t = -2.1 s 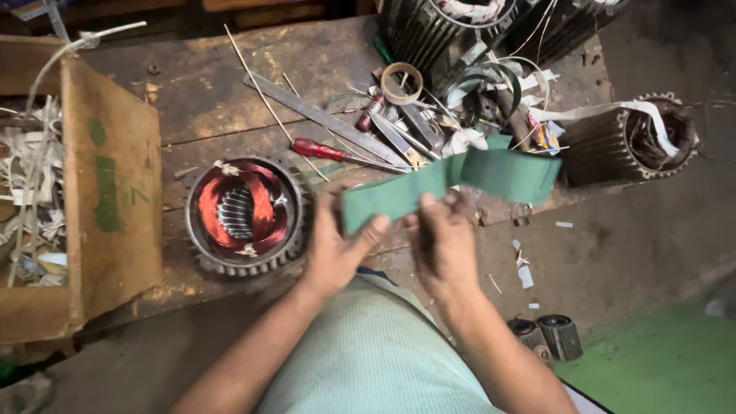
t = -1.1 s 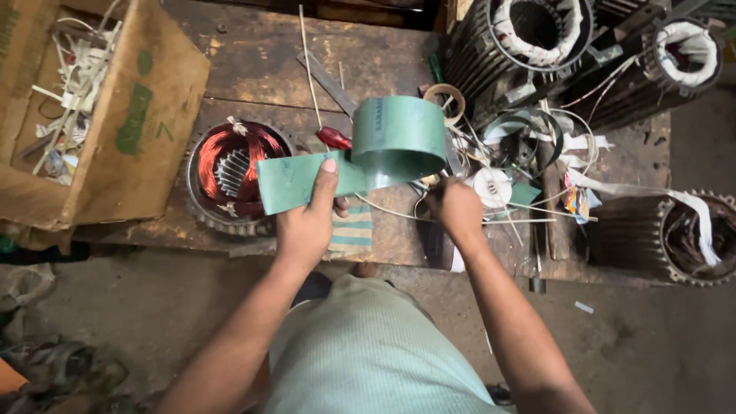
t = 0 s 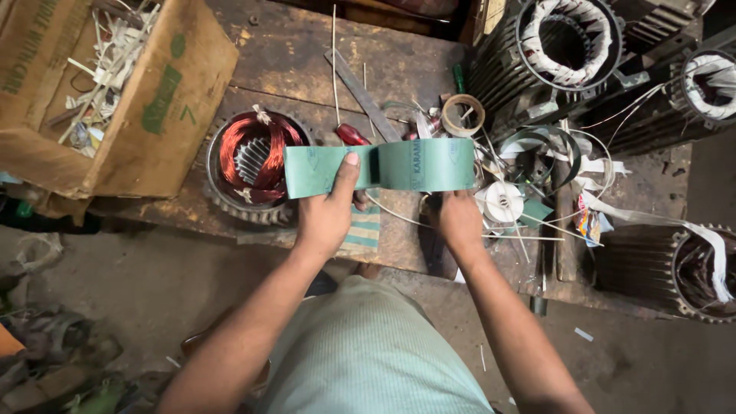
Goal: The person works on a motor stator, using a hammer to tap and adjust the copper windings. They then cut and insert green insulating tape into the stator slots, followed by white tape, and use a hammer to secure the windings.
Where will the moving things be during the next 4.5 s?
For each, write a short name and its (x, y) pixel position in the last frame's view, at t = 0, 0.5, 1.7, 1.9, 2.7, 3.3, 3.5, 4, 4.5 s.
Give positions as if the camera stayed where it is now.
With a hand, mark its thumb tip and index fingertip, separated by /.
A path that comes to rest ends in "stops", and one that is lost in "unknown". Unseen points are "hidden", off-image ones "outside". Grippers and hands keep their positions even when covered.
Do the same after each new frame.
green insulating paper roll: (422, 164) (422, 160) (445, 154) (447, 156) (439, 129) (467, 138) (492, 170) (501, 179) (543, 152)
brass-handled scissors: (430, 200) (436, 201) (468, 238) (474, 236) (431, 251) (456, 225) (457, 228) (460, 227) (518, 202)
long white sleeving tube: (432, 228) (437, 218) (523, 155) (536, 158) (497, 147) (437, 174) (446, 170) (460, 166) (510, 181)
left hand: (354, 161)/(358, 172) (354, 162)/(359, 174) (380, 156)/(382, 167) (382, 156)/(384, 167) (384, 139)/(394, 138) (430, 150)/(434, 148) (435, 151)/(436, 148) (460, 145)/(459, 146) (497, 127)/(491, 125)
right hand: (420, 195)/(439, 175) (417, 205)/(435, 201) (471, 272)/(446, 258) (478, 279)/(452, 262) (436, 293)/(423, 289) (473, 253)/(431, 262) (474, 254)/(432, 263) (468, 252)/(441, 263) (522, 210)/(492, 223)

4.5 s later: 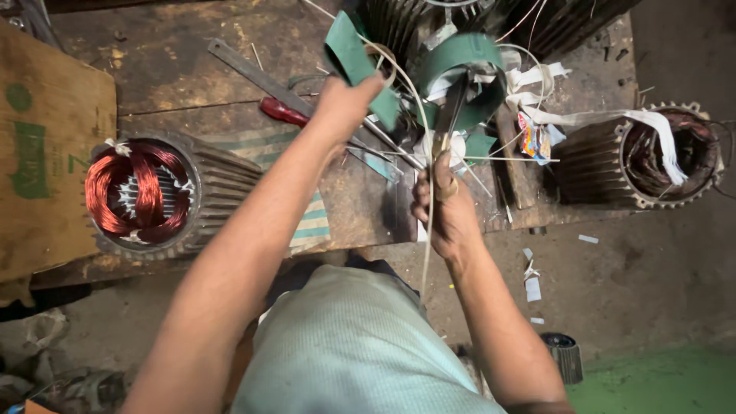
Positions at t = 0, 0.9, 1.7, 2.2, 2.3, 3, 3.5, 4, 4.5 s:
green insulating paper strip: (361, 69) (272, 222) (252, 247) (168, 309) (162, 315) (93, 337) (97, 321) (106, 328) (105, 327)
brass-handled scissors: (443, 144) (387, 202) (374, 192) (372, 161) stops
stator with copper windings: (147, 193) (147, 193) (147, 193) (157, 187) (170, 185) (182, 182) (151, 192) stops
green striped cloth: (276, 178) (276, 178) (276, 178) (259, 209) (266, 211) (252, 243) (242, 249) (224, 253) (221, 257)
long white sleeving tube: (425, 124) (369, 101) stops
left hand: (389, 70)/(388, 68) (270, 207)/(297, 197) (245, 249)/(272, 233) (160, 303)/(187, 294) (152, 308)/(179, 298) (86, 323)/(112, 322) (88, 309)/(119, 303) (98, 315)/(128, 311) (97, 314)/(129, 309)
right hand: (444, 152)/(422, 175) (403, 264)/(409, 241) (363, 219)/(377, 215) (250, 204)/(250, 172) (259, 207)/(260, 182) (290, 263)/(284, 245) (296, 235)/(292, 230) (258, 240)/(271, 222) (293, 248)/(293, 242)

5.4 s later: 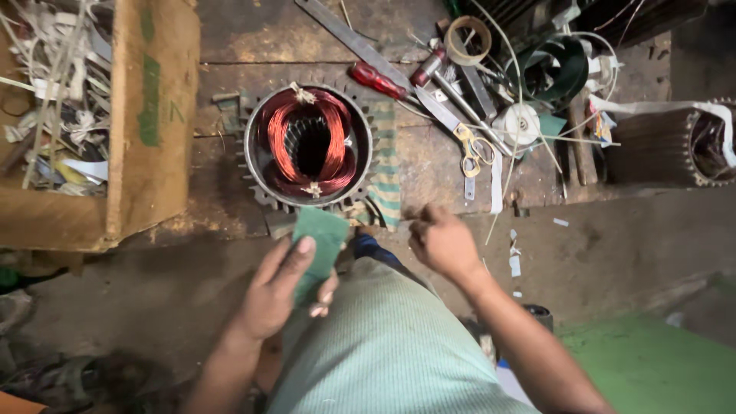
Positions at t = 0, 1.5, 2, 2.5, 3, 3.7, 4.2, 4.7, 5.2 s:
green insulating paper strip: (316, 253) (451, 135) (450, 100) (470, 98) (485, 138) (490, 168) (470, 183) (483, 178) (486, 200)
brass-handled scissors: (462, 133) (480, 133) (485, 186) (465, 203) (470, 201) (480, 179) (500, 172) (508, 169) (494, 189)
left hand: (307, 241)/(339, 245) (455, 129)/(443, 121) (448, 93)/(424, 86) (470, 86)/(444, 73) (491, 122)/(464, 113) (495, 152)/(473, 148) (474, 169)/(464, 152) (473, 151)/(451, 136) (495, 162)/(471, 160)
right hand: (411, 231)/(405, 200) (462, 184)/(464, 176) (508, 242)/(470, 227) (477, 255)/(471, 250) (474, 242)/(471, 245) (495, 223)/(476, 231) (513, 208)/(496, 226) (486, 212)/(485, 209) (507, 240)/(501, 219)

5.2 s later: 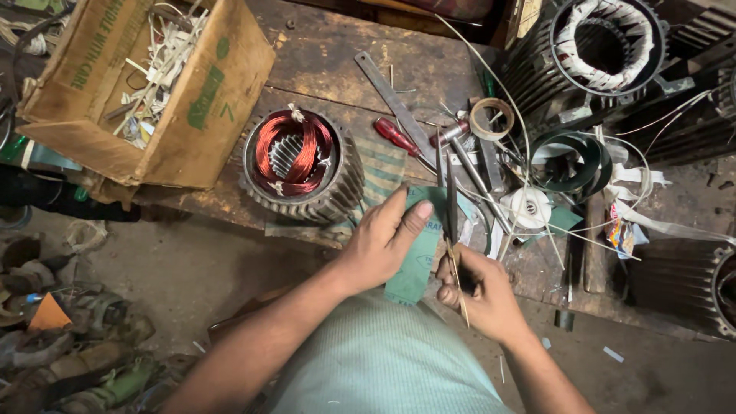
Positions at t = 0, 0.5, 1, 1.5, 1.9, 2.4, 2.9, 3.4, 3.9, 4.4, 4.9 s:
green insulating paper strip: (416, 245) (393, 255) (391, 288) (351, 150) (340, 141) (312, 133) (286, 119) (284, 114) (292, 120) stops
green insulating paper strip: hidden hidden (378, 301) (276, 153) (309, 104) (256, 91) (257, 127) (256, 129) (275, 113) (227, 169) (241, 172)
brass-handled scissors: (451, 247) (464, 261) (446, 211) hidden hidden hidden hidden hidden hidden (429, 198) (429, 198)
stator with copper windings: (294, 158) (294, 158) (294, 158) (294, 158) (310, 164) (266, 145) stops
left hand: (426, 210)/(417, 207) (418, 226)/(410, 217) (382, 281)/(390, 277) (285, 151)/(275, 118) (322, 104)/(320, 102) (272, 105)/(274, 90) (245, 117)/(255, 105) (241, 121)/(254, 107) (268, 117)/(268, 107) (275, 119)/(263, 109) (257, 139)/(257, 122)
right hand: (434, 294)/(448, 279) (455, 291)/(483, 299) (452, 231)/(455, 219) (363, 146)/(370, 139) (351, 134)/(360, 128) (319, 120)/(321, 109) (296, 114)/(294, 101) (296, 119)/(295, 107) (296, 119)/(299, 109) (304, 127)/(319, 111) (320, 138)/(315, 124)

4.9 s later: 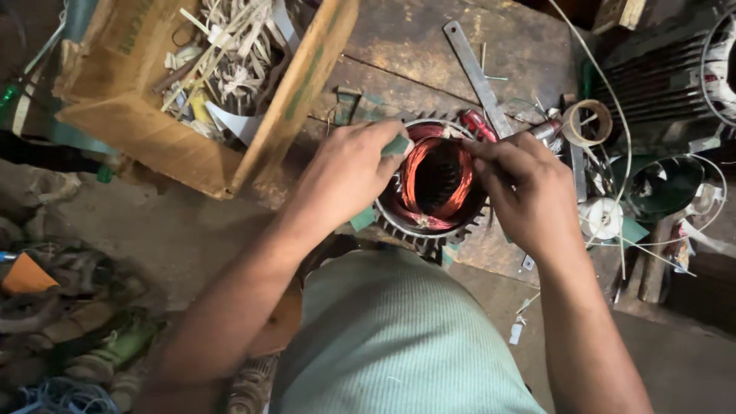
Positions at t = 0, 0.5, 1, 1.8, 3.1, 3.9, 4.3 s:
green insulating paper strip: (374, 195) (415, 210) (469, 211) (428, 225) (430, 230) (431, 219) (395, 184)
left hand: (397, 157)/(398, 136) (425, 129)/(450, 140) (437, 212)/(440, 174) (380, 212)/(403, 197) (395, 220)/(412, 206) (383, 201)/(401, 190) (388, 188)/(381, 170)
right hand: (479, 168)/(475, 151) (478, 203)/(470, 187) (498, 231)/(496, 218) (445, 239)/(436, 207) (477, 232)/(460, 221) (483, 231)/(460, 215) (479, 219)/(484, 211)

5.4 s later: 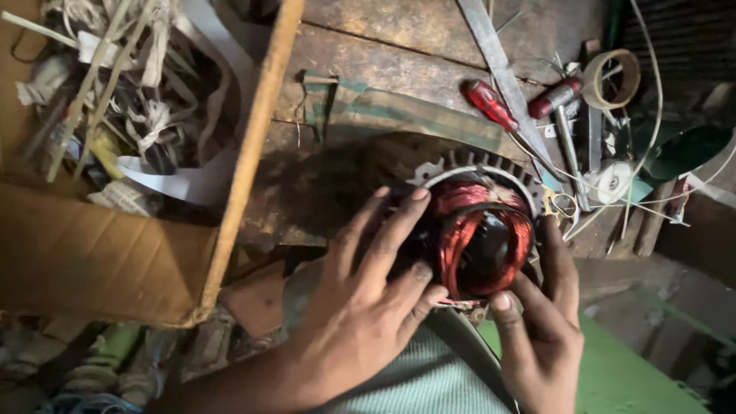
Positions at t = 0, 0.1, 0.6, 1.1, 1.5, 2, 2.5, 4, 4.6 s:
stator with copper windings: (478, 236) (479, 234) (482, 237) (487, 282) (525, 370) (490, 265) (486, 234) (532, 340) (532, 340)
red-faced hammer: (562, 121) (562, 121) (562, 121) (562, 121) (562, 121) (562, 121) (562, 121) outside outside
left hand: (442, 296)/(418, 271) (443, 299)/(418, 277) (447, 298)/(420, 269) (432, 295)/(378, 208) (388, 341)/(352, 270) (431, 304)/(452, 246) (433, 291)/(421, 269) (695, 253)/(710, 115) (616, 323)/(620, 214)
right hand: (496, 295)/(500, 261) (498, 297)/(501, 262) (501, 297)/(501, 261) (594, 364)/(662, 318) (577, 390)/(595, 240) (475, 318)/(494, 264) (484, 307)/(498, 266) outside outside

